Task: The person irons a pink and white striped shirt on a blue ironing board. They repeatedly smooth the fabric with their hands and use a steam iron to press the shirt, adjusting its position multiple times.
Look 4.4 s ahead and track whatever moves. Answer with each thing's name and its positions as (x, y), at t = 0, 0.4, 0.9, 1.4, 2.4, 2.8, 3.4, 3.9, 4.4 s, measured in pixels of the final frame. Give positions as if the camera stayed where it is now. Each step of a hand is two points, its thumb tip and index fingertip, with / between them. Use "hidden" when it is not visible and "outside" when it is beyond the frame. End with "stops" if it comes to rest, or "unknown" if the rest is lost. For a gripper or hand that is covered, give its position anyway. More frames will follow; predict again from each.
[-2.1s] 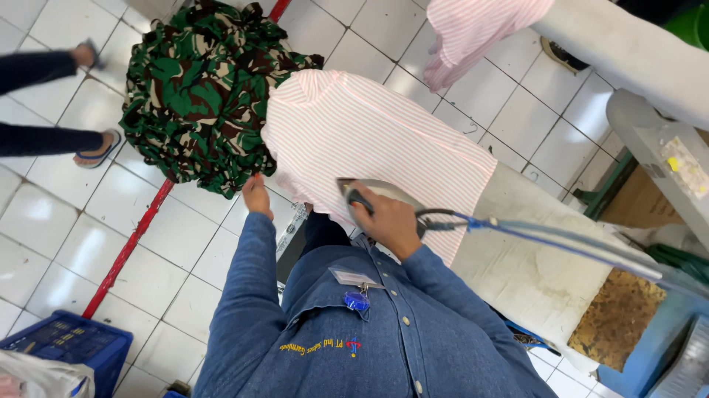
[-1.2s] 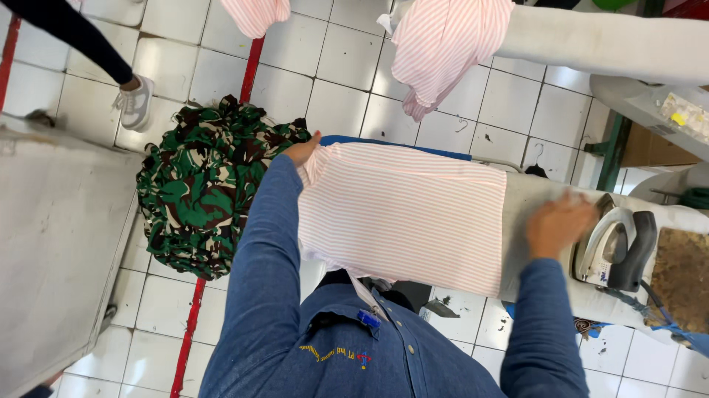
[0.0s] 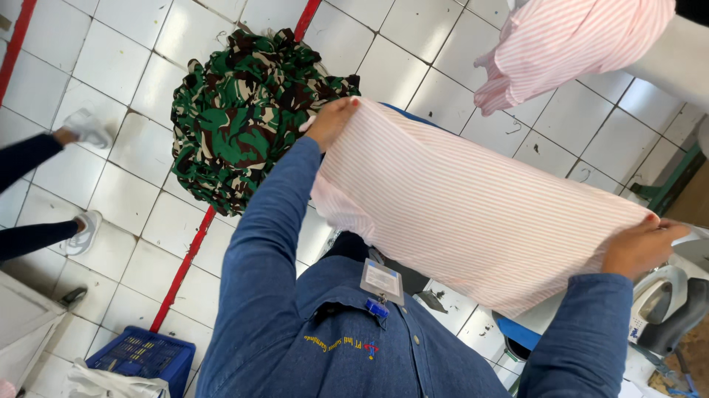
pink and white striped shirt: (465, 210) (460, 211) (466, 212) (445, 200) (444, 201) (442, 195) (441, 200) (450, 211) (445, 209)
steam iron: (667, 310) (667, 310) (667, 310) (667, 310) (667, 310) (667, 310) (667, 310) (649, 295) (383, 187)
left hand: (357, 99)/(363, 106) (365, 101)/(360, 98) (394, 202)/(390, 170) (539, 317)/(546, 307) (338, 157)/(341, 158) (333, 165)/(331, 165) (332, 184)/(318, 164) (324, 174)/(318, 159) (331, 184)/(334, 175)
right hand: (660, 221)/(658, 226) (618, 214)/(623, 222) (527, 291)/(561, 284) (598, 202)/(604, 204) (366, 189)/(367, 178) (359, 189)/(356, 183) (492, 262)/(523, 237) (657, 266)/(665, 269) (369, 180)/(386, 176)

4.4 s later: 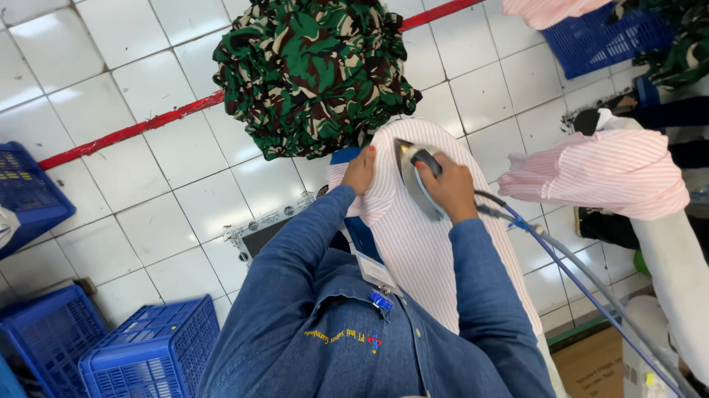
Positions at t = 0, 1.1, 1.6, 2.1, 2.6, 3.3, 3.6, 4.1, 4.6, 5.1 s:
pink and white striped shirt: (443, 232) (434, 239) (432, 247) (438, 243) (439, 216) (433, 219) (437, 228) stops
steam iron: (423, 177) (421, 199) (424, 209) (423, 210) (405, 246) (428, 151) (484, 256) (519, 335) (452, 357) (540, 371)
left hand: (373, 147)/(373, 144) (372, 203)/(363, 203) (366, 194)/(356, 193) (355, 206)/(343, 190) (343, 174)/(342, 175) (369, 147)/(369, 133) (424, 198)/(431, 173) (426, 390)/(443, 387) (413, 329)/(405, 306) (328, 217)/(322, 213)
right hand: (419, 163)/(432, 170) (411, 191)/(422, 193) (417, 198)/(427, 202) (416, 197)/(425, 204) (387, 248)/(402, 244) (430, 139)/(441, 149) (503, 242)/(503, 254) (535, 329)/(529, 333) (436, 364)/(448, 355) (560, 363)/(555, 368)

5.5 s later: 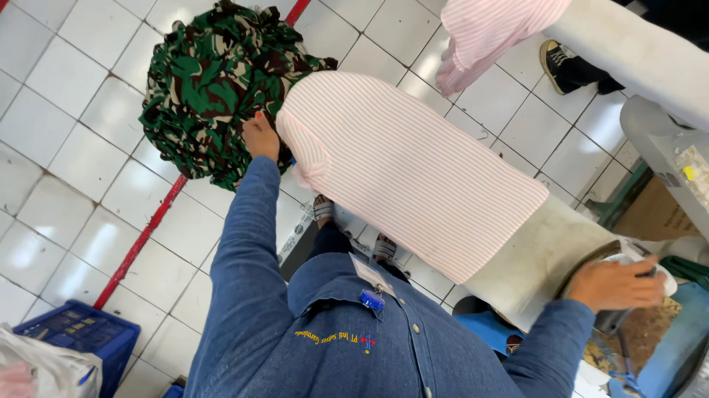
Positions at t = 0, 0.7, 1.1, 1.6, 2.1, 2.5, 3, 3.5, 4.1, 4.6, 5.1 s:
pink and white striped shirt: (408, 171) (421, 190) (423, 182) (405, 157) (405, 169) (402, 176) (403, 168) (415, 170) (384, 159) (385, 163) (397, 176)
steam iron: (604, 282) (605, 285) (608, 287) (431, 181) (357, 125) (349, 136) (425, 150) (467, 226) (436, 227) (528, 224) (593, 280)
left hand: (261, 119)/(263, 127) (286, 179)/(281, 188) (324, 119)/(319, 135) (299, 131)/(290, 118) (313, 82)/(314, 89) (296, 161)/(295, 162) (295, 135)/(298, 133) (331, 118)/(333, 107) (281, 88)/(281, 68) (272, 91)/(274, 82) (272, 96)/(270, 101)
right hand: (616, 254)/(644, 262) (516, 301)/(521, 312) (632, 280)/(636, 288) (422, 172)/(438, 176) (340, 117)/(361, 119) (334, 133)/(351, 129) (423, 134)/(434, 147) (468, 212)/(481, 221) (432, 213)/(445, 227) (549, 202)/(547, 219) (507, 228)/(520, 232)

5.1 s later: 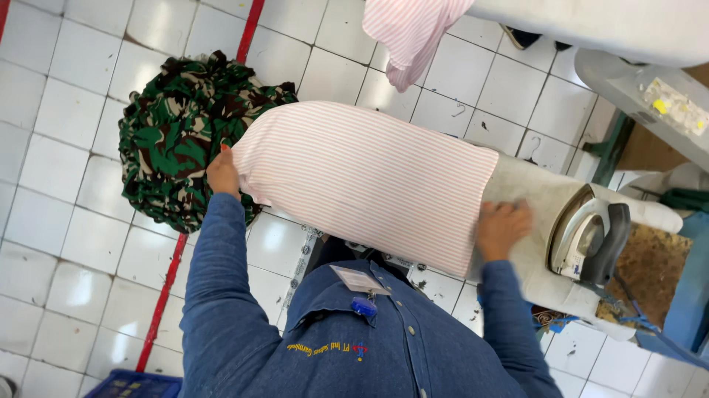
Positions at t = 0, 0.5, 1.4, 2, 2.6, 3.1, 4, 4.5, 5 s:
pink and white striped shirt: (371, 182) (375, 184) (363, 169) (358, 166) (360, 171) (372, 179) (362, 181) (356, 175) (364, 172)
steam iron: (589, 238) (589, 238) (589, 238) (589, 238) (589, 238) (586, 232) (297, 144) (309, 148) (312, 155)
left hand: (226, 143)/(228, 147) (254, 192)/(246, 189) (277, 124)/(261, 119) (296, 146)/(304, 135) (317, 150)/(328, 133) (299, 123)/(291, 95) (249, 125)/(252, 126) (250, 127)/(254, 120) (295, 87)/(287, 109)
right hand: (490, 205)/(503, 206) (505, 254)/(522, 252) (307, 123)/(322, 116) (332, 119)/(331, 117) (312, 97)/(318, 88) (605, 209)/(625, 207) (268, 148)/(265, 126) (287, 153)/(282, 130) (285, 158)/(284, 136)

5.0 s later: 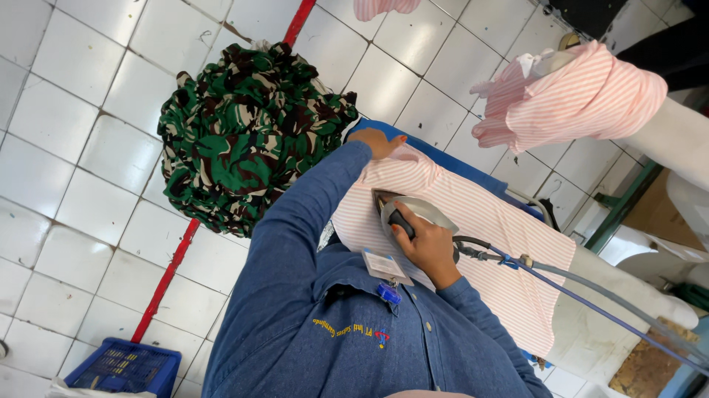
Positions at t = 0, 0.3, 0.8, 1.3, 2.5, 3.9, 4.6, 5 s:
steam iron: (412, 221) (435, 220) (458, 212) (461, 257) (627, 330) (534, 271) (457, 232) (441, 217)
left hand: (405, 145)/(379, 152) (422, 147)/(412, 148) (386, 155)/(373, 155) (313, 206)/(310, 208) (308, 186)/(292, 176) (404, 218)/(410, 194) (414, 153)/(399, 151) (400, 159)/(386, 154)
right hand: (394, 229)/(396, 205) (419, 226)/(424, 203) (448, 208)/(454, 187) (449, 256)/(452, 233) (538, 325)/(550, 321) (516, 272)/(517, 257) (449, 232)/(452, 208) (430, 213)/(430, 191)

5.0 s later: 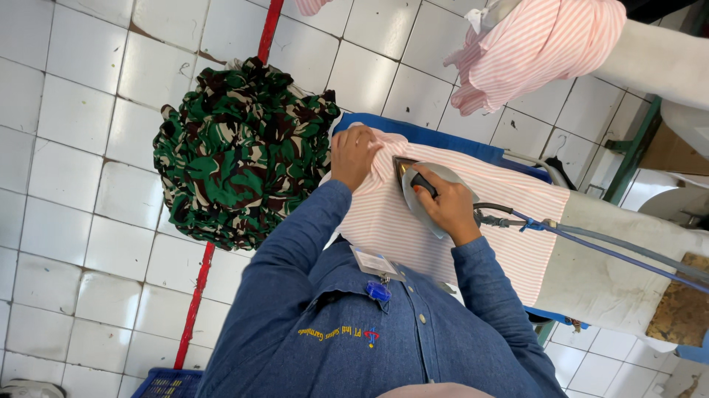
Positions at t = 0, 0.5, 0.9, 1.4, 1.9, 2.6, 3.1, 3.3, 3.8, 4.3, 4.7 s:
pink and white striped shirt: (443, 216) (443, 218) (444, 216) (444, 213) (438, 211) (438, 215) (449, 219) (445, 218) (432, 205) (436, 211) (447, 212)
steam iron: (432, 192) (429, 191) (428, 217) (444, 209) (408, 208) (564, 242) (651, 266) stops
left hand: (382, 144)/(368, 142) (375, 166)/(351, 150) (382, 142)/(371, 141) (392, 182)/(384, 182) (355, 143)/(350, 161) (394, 130)/(363, 142) (370, 168)/(368, 156) (361, 318)/(347, 287) (335, 206)/(333, 218) (324, 179)/(315, 181) (343, 113)/(337, 110)
right hand: (419, 191)/(415, 168) (417, 188)/(413, 166) (414, 219)/(411, 196) (437, 210)/(433, 188) (386, 215)/(380, 195) (585, 236)/(588, 217) (532, 228)/(552, 225) (548, 309)/(551, 311) (545, 233)/(551, 239) (559, 213)/(566, 221) (595, 180)/(598, 180)

